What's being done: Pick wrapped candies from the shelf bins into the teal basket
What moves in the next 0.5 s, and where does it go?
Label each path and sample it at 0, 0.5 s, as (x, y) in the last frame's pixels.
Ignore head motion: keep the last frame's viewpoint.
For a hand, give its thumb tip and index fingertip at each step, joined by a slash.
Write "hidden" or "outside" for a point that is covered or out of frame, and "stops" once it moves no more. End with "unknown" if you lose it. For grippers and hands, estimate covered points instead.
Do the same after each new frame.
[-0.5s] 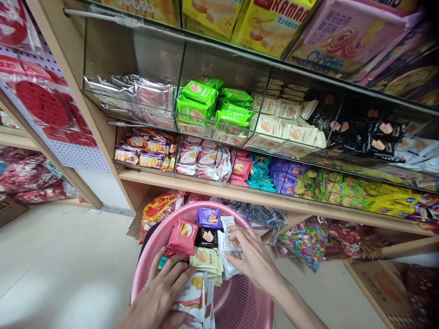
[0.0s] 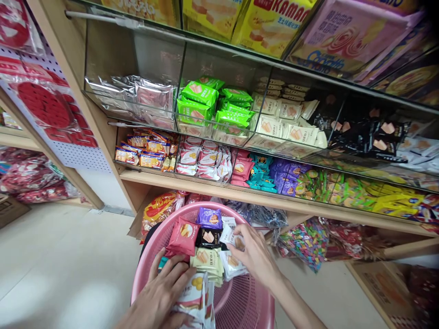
white wafer packet: (235, 239) (231, 228)
right hand: (233, 243)/(236, 238) (228, 226)/(236, 223)

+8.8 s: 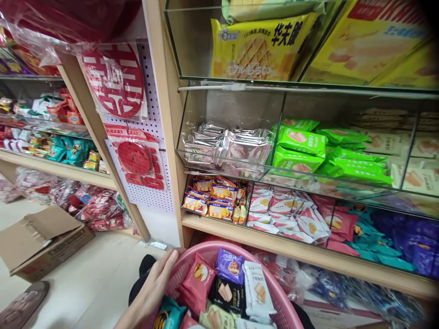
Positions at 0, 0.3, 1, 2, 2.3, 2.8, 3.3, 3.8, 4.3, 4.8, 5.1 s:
pink plastic basket: (219, 306) (223, 304) (212, 306) outside stops
orange and blue snack packet: hidden hidden (232, 207) (229, 269) (224, 265) (237, 274) (236, 283) (234, 288) (236, 280) (242, 285) (246, 284)
orange and blue snack packet: hidden hidden (193, 205) (200, 206) (214, 228) (239, 266) (223, 273) (225, 294) (226, 280) (238, 280) (242, 279)
left hand: (178, 253)/(187, 250) (182, 258)/(193, 252) (185, 253)/(192, 253) (199, 210)/(208, 197) (216, 236)/(219, 201) (242, 291)/(248, 238) (216, 283)/(239, 239) (218, 287)/(249, 264) (238, 299)/(229, 253) (234, 304)/(247, 269) (241, 298)/(250, 262)

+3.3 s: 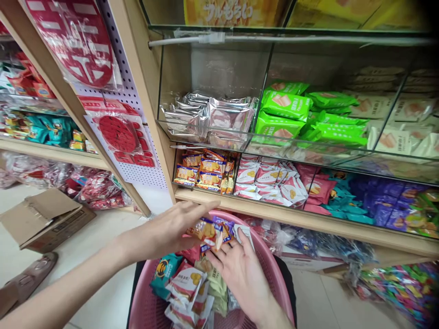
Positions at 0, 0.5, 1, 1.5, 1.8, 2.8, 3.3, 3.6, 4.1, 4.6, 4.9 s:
orange and blue snack packet: (204, 229) (207, 245) (209, 235) (219, 235) (224, 234) hidden hidden hidden hidden hidden hidden
left hand: (199, 238)/(219, 202) (201, 241)/(228, 222) (217, 247)/(212, 215) (215, 252)/(228, 226) (222, 248)/(231, 221) outside/(257, 318) unknown
right hand: (239, 229)/(221, 226) (224, 241)/(222, 239) (223, 247)/(227, 244) (236, 241)/(227, 242) (242, 241)/(229, 237) (294, 247)/(280, 232) (283, 245)/(271, 231) (281, 245)/(270, 231) (278, 246)/(268, 232) (274, 247)/(265, 236) (273, 248)/(265, 237)

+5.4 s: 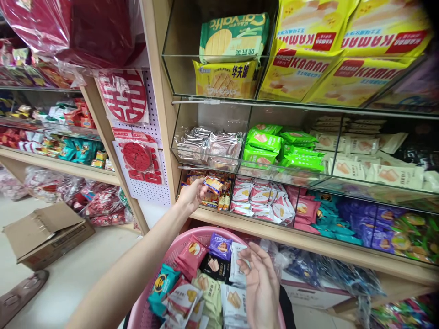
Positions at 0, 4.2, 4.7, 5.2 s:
orange and blue snack packet: hidden (204, 194) (173, 234) (175, 236)
left hand: (205, 179)/(204, 183) (162, 241)/(163, 230) (163, 241)/(167, 238) (163, 239)/(167, 238)
right hand: (255, 255)/(252, 247) (199, 197)/(196, 184) (168, 235)/(174, 226) (220, 183)/(214, 176)

